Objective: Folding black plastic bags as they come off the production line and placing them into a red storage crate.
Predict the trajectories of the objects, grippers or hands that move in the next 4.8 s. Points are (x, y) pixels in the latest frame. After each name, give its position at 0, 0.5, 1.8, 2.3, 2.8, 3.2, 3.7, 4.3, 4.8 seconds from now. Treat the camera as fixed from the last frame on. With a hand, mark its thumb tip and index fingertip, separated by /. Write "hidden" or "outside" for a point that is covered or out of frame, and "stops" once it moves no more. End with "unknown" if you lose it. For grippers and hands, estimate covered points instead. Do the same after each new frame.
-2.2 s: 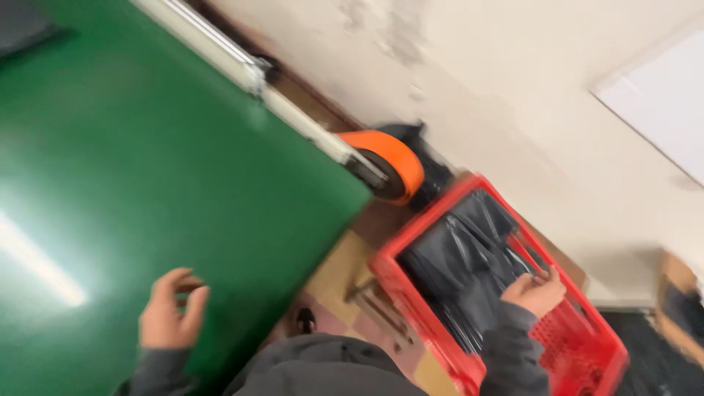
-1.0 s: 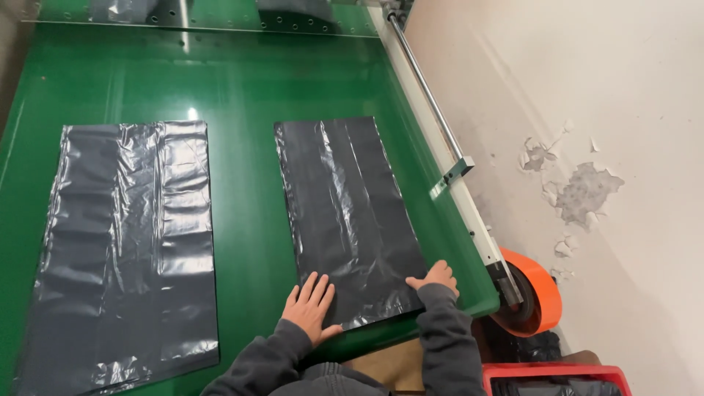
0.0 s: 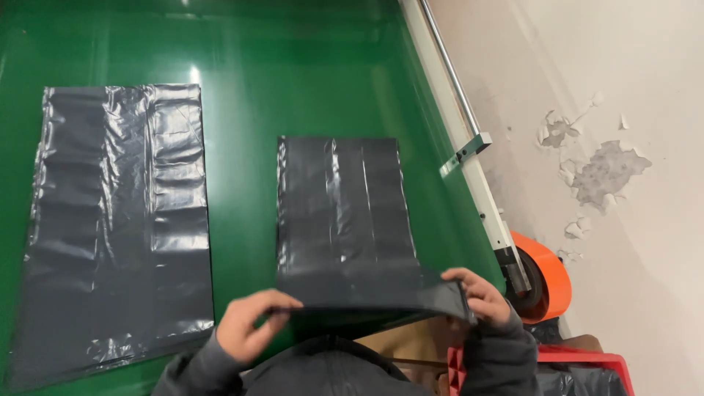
black plastic bag stack: (347, 242) (336, 223) (351, 248) (367, 246) (365, 230) (386, 229) stops
black plastic bag stack: (119, 225) (119, 225) (119, 225) (119, 225) (119, 225) (157, 226) (198, 243) (239, 226) (224, 221)
left hand: (281, 322)/(292, 309) (287, 172)/(275, 165) (305, 287)/(304, 281) (347, 240)/(340, 233) (259, 293)/(232, 257) (223, 350)/(199, 313) (196, 377)/(195, 354) (140, 179)/(131, 178) (180, 200)/(207, 203)
right hand: (470, 305)/(445, 277) (387, 187)/(399, 180) (335, 294)/(325, 265) (385, 259)/(377, 253) (358, 262)/(360, 247) (244, 302)/(226, 281) (276, 326)/(271, 317) (261, 156)/(265, 145) (231, 155)/(229, 146)

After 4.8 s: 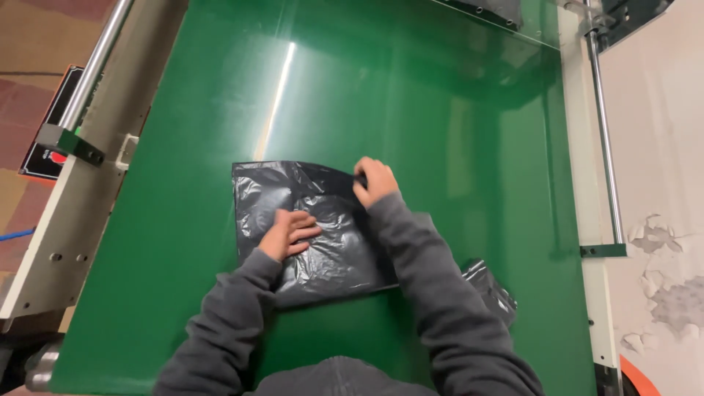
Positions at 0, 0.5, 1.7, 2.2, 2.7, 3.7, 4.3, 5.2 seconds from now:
black plastic bag stack: (492, 291) (492, 291) (492, 291) (450, 307) (517, 376) hidden hidden hidden
black plastic bag stack: (313, 234) (306, 280) (405, 314) (452, 302) (495, 355) hidden hidden hidden
black plastic bag stack: hidden hidden hidden hidden hidden hidden (543, 159) (481, 267)
left hand: (297, 217)/(311, 218) (238, 299)/(216, 259) (391, 316)/(382, 306) (446, 279)/(431, 269) (509, 367)/(524, 354) outside (439, 392)/(440, 387) (426, 382)/(429, 326)
right hand: (356, 182)/(358, 172) (371, 300)/(363, 292) (425, 319)/(441, 308) (474, 308)/(500, 300) (518, 373)/(558, 349) outside (510, 323)/(527, 315) (490, 335)/(525, 334)

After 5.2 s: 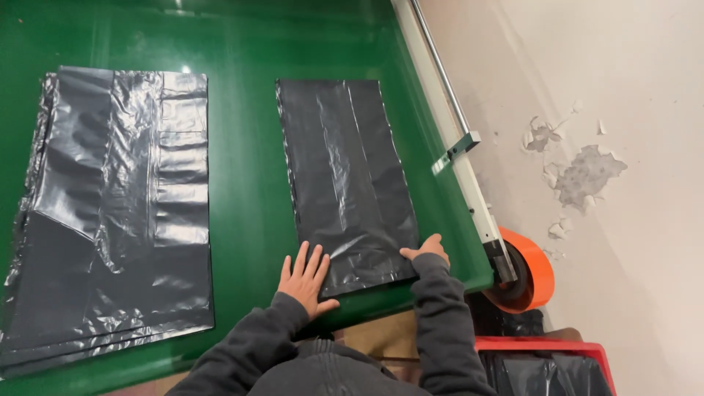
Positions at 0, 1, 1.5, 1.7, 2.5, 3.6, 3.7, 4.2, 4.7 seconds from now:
black plastic bag stack: (347, 185) (341, 200) (340, 189) (340, 187) (342, 210) (383, 217) stops
black plastic bag stack: (119, 215) (119, 215) (119, 215) (119, 215) (119, 215) (119, 215) (149, 215) (169, 210) (183, 220)
left hand: (337, 305)/(326, 256) (292, 188)/(287, 180) (305, 154)/(288, 136) (336, 189)/(336, 182) (302, 260)/(300, 237) (273, 254)/(244, 227) (239, 293)/(199, 259) (230, 327)/(203, 297) (206, 338)/(196, 299)
right hand: (403, 252)/(434, 241) (425, 201)/(407, 192) (369, 154)/(379, 126) (368, 154)/(372, 142) (390, 242)/(384, 226) (408, 239)/(413, 232) (353, 251)/(351, 237) (255, 262)/(243, 246) (244, 293)/(239, 288)

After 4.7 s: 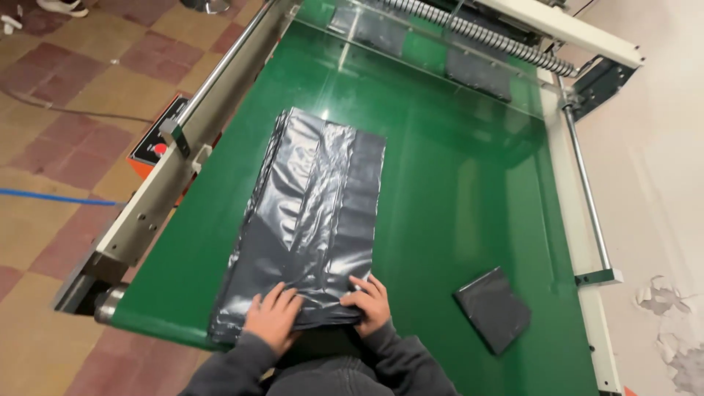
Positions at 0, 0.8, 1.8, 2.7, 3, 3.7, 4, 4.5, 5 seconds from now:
black plastic bag stack: (492, 310) (492, 310) (492, 310) (492, 310) (492, 310) (492, 310) (468, 286) (515, 337) outside
black plastic bag stack: (308, 225) (333, 267) (335, 251) (313, 279) (321, 280) (399, 307) (454, 285) (450, 322) outside
left hand: (295, 333)/(304, 295) (283, 253)/(281, 245) (319, 275)/(314, 253) (265, 305)/(266, 275) (288, 323)/(292, 316) (389, 282)/(389, 275) (456, 266)/(448, 250) (462, 323)/(480, 312) (452, 334)/(466, 318)
right hand: (346, 309)/(344, 303) (406, 295)/(412, 274) (379, 221)/(388, 198) (370, 315)/(365, 298) (294, 324)/(290, 295) (416, 319)/(428, 312) (477, 296)/(508, 299) (495, 335)/(518, 308) outside

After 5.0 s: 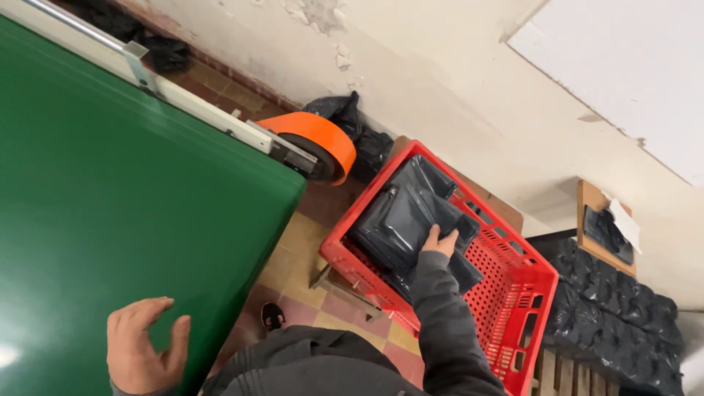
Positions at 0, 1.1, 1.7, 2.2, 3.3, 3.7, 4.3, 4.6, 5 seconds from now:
black plastic bag stack: hidden (116, 233) (115, 254) (133, 255) (134, 290) (138, 293) (202, 246) (205, 215) (205, 215)
left hand: (184, 315)/(163, 300) (230, 331)/(175, 308) (191, 362)/(185, 352) (24, 270)/(18, 265) (24, 355)/(77, 302) (146, 355)/(142, 344) (173, 255)/(165, 259) (152, 288)/(134, 293) outside
right hand: (435, 222)/(450, 220) (241, 217)/(262, 180) (263, 210)/(250, 186) (186, 167)/(187, 165) (223, 245)/(203, 247) (191, 320)/(147, 302) (239, 226)/(228, 226) (261, 205)/(262, 199) outside

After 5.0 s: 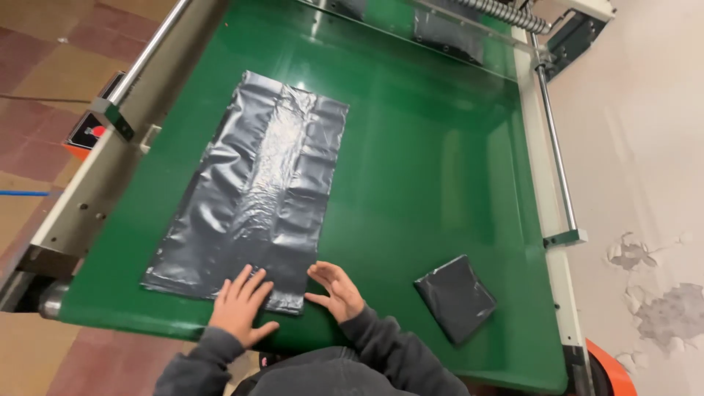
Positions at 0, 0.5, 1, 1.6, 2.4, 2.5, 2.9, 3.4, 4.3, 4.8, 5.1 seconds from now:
black plastic bag stack: (455, 298) (455, 298) (455, 298) (455, 298) (455, 298) (455, 298) (455, 298) (455, 298) (450, 282) (507, 310) outside
black plastic bag stack: (259, 196) (276, 203) (318, 227) (315, 212) (304, 237) (303, 238) (308, 245) (319, 255) (424, 283) (423, 291) outside
left hand: (275, 327)/(270, 279) (289, 309)/(289, 293) (262, 181)/(264, 179) (259, 143)/(258, 143) (252, 242)/(236, 213) (254, 266)/(253, 237) (276, 293)/(274, 287) (296, 235)/(285, 235) (429, 258)/(417, 247) (459, 287)/(464, 274) (514, 341)/(534, 322)
right hand: (335, 285)/(319, 264) (312, 298)/(309, 290) (384, 209)/(386, 196) (349, 163)/(357, 148) (364, 254)/(356, 244) (356, 259)/(350, 248) (291, 291)/(278, 278) (335, 271)/(330, 261) (460, 282)/(485, 282) (477, 307)/(509, 277) outside

